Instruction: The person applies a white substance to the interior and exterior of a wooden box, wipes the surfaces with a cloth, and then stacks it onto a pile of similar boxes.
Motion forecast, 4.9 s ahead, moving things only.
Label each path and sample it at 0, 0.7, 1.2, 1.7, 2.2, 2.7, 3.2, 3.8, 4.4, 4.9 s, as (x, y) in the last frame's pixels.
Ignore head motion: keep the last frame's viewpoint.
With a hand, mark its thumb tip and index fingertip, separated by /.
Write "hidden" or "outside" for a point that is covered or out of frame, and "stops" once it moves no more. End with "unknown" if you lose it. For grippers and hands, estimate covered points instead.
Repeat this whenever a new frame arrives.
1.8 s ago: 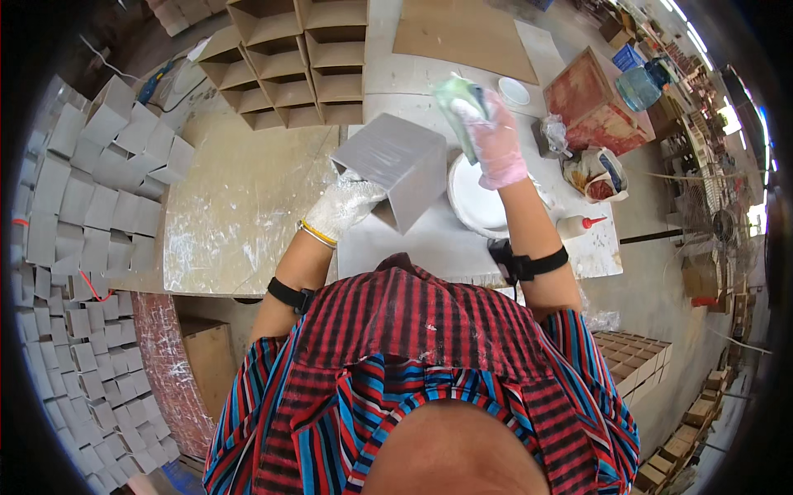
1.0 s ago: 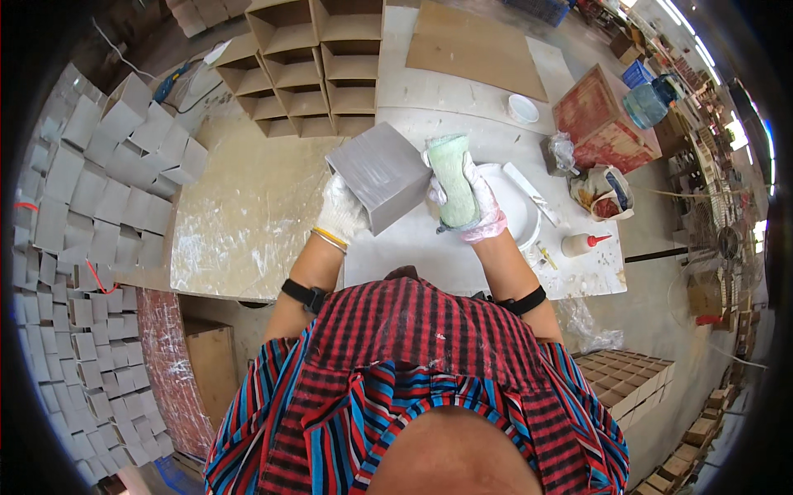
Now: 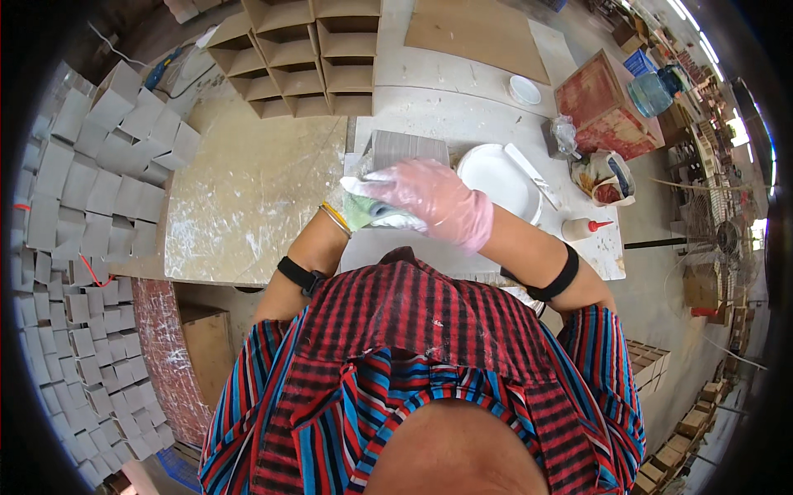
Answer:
green wiping cloth: (365, 208) (405, 103) (426, 136) (448, 90) (457, 96) (463, 131) (464, 154) (402, 161) (314, 176) (355, 208)
white-coated wooden box: (409, 158) (418, 193) (395, 167) (405, 174) (412, 186) (409, 158) (367, 151) (300, 187) (297, 219) (302, 233)
left hand: (390, 156)/(401, 149) (395, 170)/(413, 171) (366, 132)/(390, 136) (372, 146)/(393, 148) (376, 164)/(390, 160) (373, 142)/(399, 140) (365, 182)/(359, 153) (247, 181)/(277, 163) (247, 207)/(275, 177) (237, 230)/(275, 204)
right hand: (383, 210)/(359, 179) (407, 120)/(397, 92) (428, 154)/(426, 106) (440, 104)/(446, 68) (454, 87)/(459, 77) (477, 108)/(449, 112) (482, 130)/(458, 134) (411, 141)/(401, 139) (326, 191)/(304, 152) (364, 222)/(345, 182)

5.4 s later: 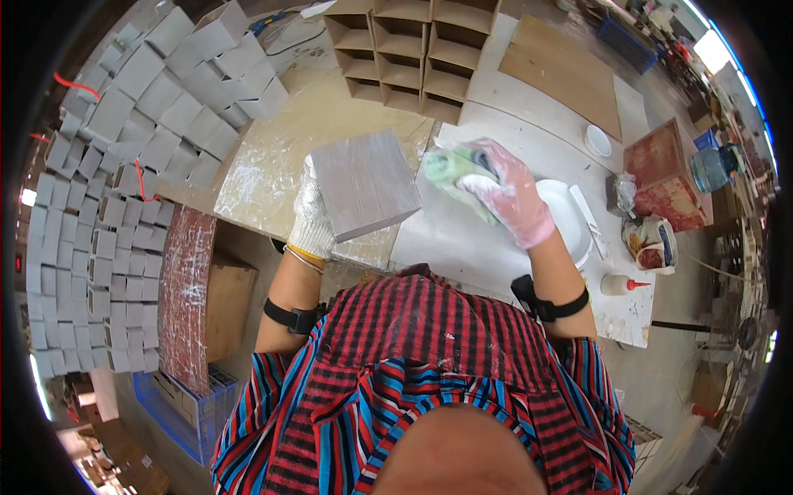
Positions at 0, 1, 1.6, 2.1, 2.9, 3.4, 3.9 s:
green wiping cloth: (456, 174) (426, 93) (368, 129) (378, 123) (435, 90) (451, 133) (431, 189)
white-coated wooden box: (365, 184) (375, 164) (387, 182) (386, 175) (389, 168) (303, 120) (194, 8)
left hand: (307, 157)/(344, 152) (330, 115)/(368, 123) (350, 124)/(383, 135) (351, 116)/(382, 126) (355, 118)/(390, 132) (252, 91)/(291, 86) outside
right hand: (453, 188)/(450, 156) (417, 98)/(428, 77) (370, 152)/(365, 105) (381, 137)/(377, 98) (445, 87)/(446, 73) (458, 127)/(463, 117) (429, 181)/(438, 174)

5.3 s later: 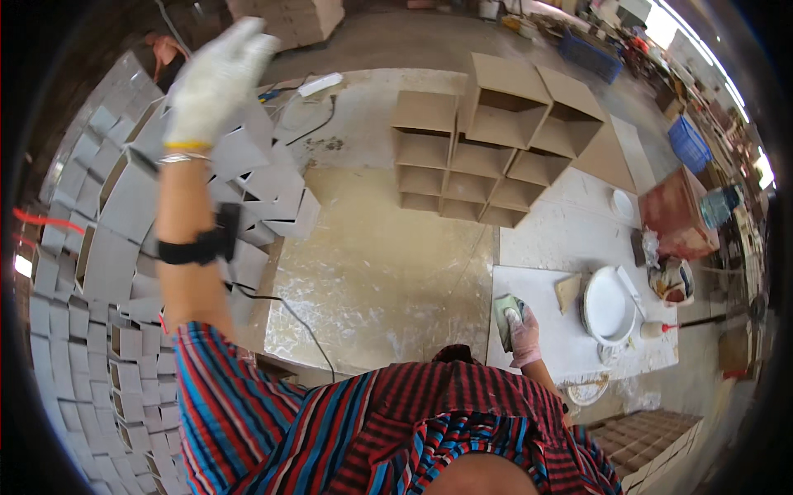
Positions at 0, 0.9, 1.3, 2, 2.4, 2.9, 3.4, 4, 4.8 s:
green wiping cloth: (507, 319) (514, 319) (510, 315) (457, 289) (301, 213) (280, 194) (350, 257) (339, 289) (364, 289)
white-coated wooden box: (223, 118) (172, 164) (172, 164) (172, 164) (172, 164) (185, 167) (203, 270) (260, 304) (259, 314)
white-coated wooden box: (245, 142) (245, 142) (245, 142) (245, 142) (245, 142) (245, 142) (297, 203) (303, 264) (282, 258)
left hand: (259, 54)/(263, 42) (329, 161)/(332, 127) (290, 181)/(297, 147) (262, 192)/(271, 146) (249, 194)/(242, 140) (199, 187)/(165, 143) (230, 321)/(187, 292) (286, 323)/(266, 301) (301, 291)/(283, 265)
right hand: (508, 311)/(510, 303) (514, 310)/(516, 300) (511, 308)/(510, 299) (456, 286)/(455, 269) (320, 219)/(283, 171) (292, 198)/(275, 172) (359, 272)/(340, 232) (348, 293)/(325, 272) (369, 293)/(352, 258)

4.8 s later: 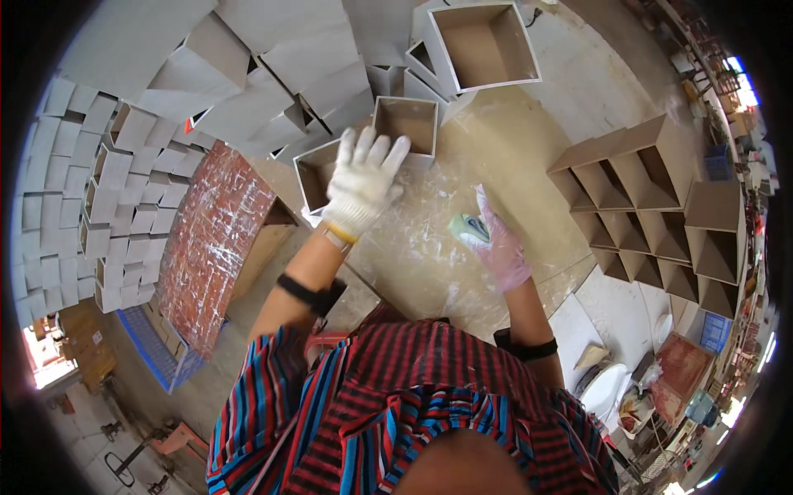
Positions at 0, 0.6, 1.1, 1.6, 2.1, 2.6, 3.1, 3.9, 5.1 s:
green wiping cloth: (468, 230) (482, 249) (485, 249) (485, 253) (490, 259) (479, 261) (476, 267) (488, 268) (504, 254)
white-coated wooden box: (325, 177) (325, 177) (335, 169) (348, 150) stops
white-coated wooden box: (481, 48) (481, 48) (481, 48) (481, 48) (483, 44) (275, 223) (308, 207) (287, 202) (287, 202)
white-coated wooden box: (428, 66) (428, 66) (428, 66) (428, 66) (428, 66) (428, 66) (428, 66) (456, 59) (496, 50)
left hand: (399, 182)/(401, 141) (421, 143)/(415, 131) (355, 202)/(342, 189) (389, 169)/(376, 126) (481, 87)/(468, 68) (288, 265)/(276, 244) (318, 243)/(306, 213) (439, 91)/(445, 73) (481, 65)/(464, 65)
right hand: (469, 237)/(481, 191) (480, 253)/(497, 211) (479, 252)/(498, 212) (481, 256)/(501, 216) (482, 262)/(507, 222) (471, 261)/(491, 223) (471, 267)/(486, 229) (485, 269)/(507, 238) (495, 262)/(521, 227)

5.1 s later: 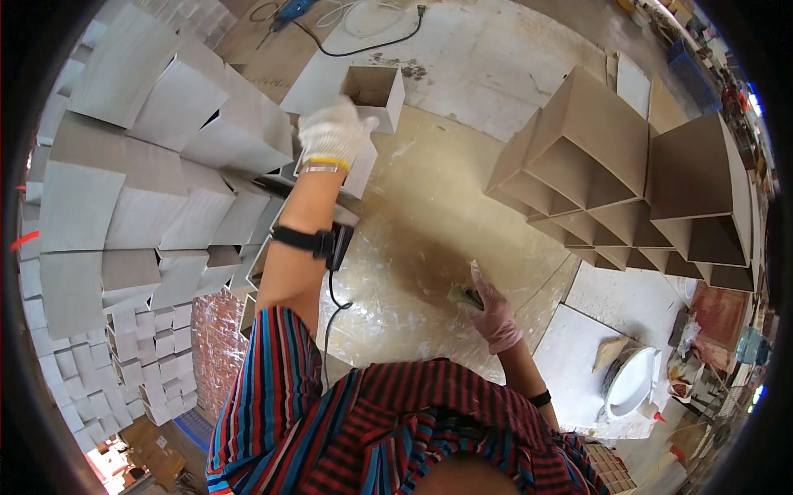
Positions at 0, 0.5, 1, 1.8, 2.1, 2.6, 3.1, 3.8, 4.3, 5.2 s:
green wiping cloth: (466, 297) (468, 300) (467, 303) (513, 326) (514, 321) (516, 352) (464, 344) (330, 341) (244, 360) (250, 356)
white-coated wooden box: (263, 265) (263, 265) (263, 265) (263, 265) (281, 273) (294, 282) (265, 386) (156, 428) (129, 406) (133, 388)
white-coated wooden box: (307, 229) (307, 229) (312, 216) (322, 203) stops
white-coated wooden box: (249, 316) (249, 316) (249, 316) (249, 316) (266, 319) (257, 310) (251, 409) (174, 450) (143, 430) (140, 410)
white-coated wooden box: (351, 167) (342, 141) stops
left hand: (361, 119)/(349, 125) (380, 135)/(366, 145) (346, 234)/(326, 233) (307, 307)/(272, 276) (315, 312)/(280, 283) (296, 314)/(293, 306) (274, 407)/(268, 393) (172, 441)/(171, 438) (140, 418)/(141, 416) (143, 403)/(131, 394)
right hand: (461, 306)/(474, 263) (465, 310)/(478, 265) (458, 307)/(474, 267) (504, 320)/(523, 285) (508, 316)/(518, 281) (516, 348)/(534, 317) (458, 345)/(465, 309) (325, 345)/(316, 312) (247, 364)/(228, 336) (252, 362)/(236, 333)

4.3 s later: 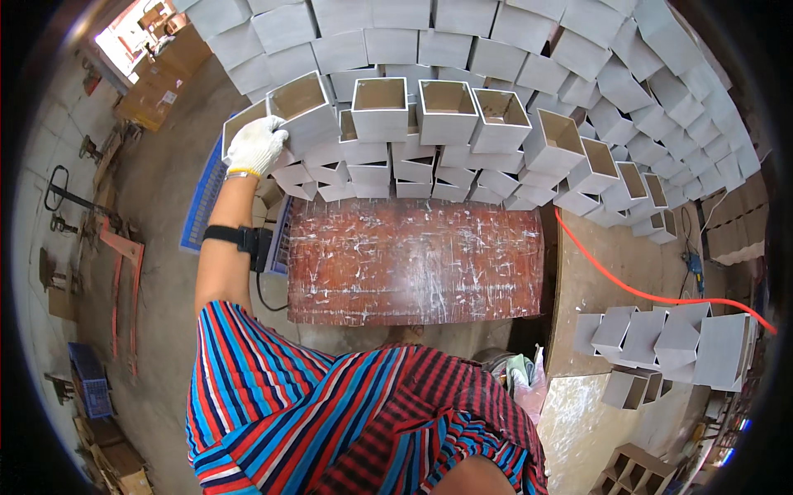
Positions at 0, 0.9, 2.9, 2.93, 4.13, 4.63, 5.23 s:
green wiping cloth: (520, 371) (515, 367) (504, 378) (503, 378) (528, 410) (537, 417) (544, 398)
white-coated wooden box: (305, 109) (324, 107) stops
white-coated wooden box: (249, 134) (277, 117) (272, 100) (275, 97) (280, 114) stops
left hand: (282, 134)/(281, 130) (296, 126)/(305, 99) (287, 113)/(285, 93) (295, 112)/(295, 89) (517, 196)/(528, 174) (546, 168)/(556, 136) (557, 159)/(562, 137)
right hand: (517, 375)/(543, 349) (512, 373)/(537, 349) (506, 384)/(534, 369) (506, 385)/(534, 369) (524, 410)/(545, 396) (537, 415)/(556, 403) (542, 399)/(557, 393)

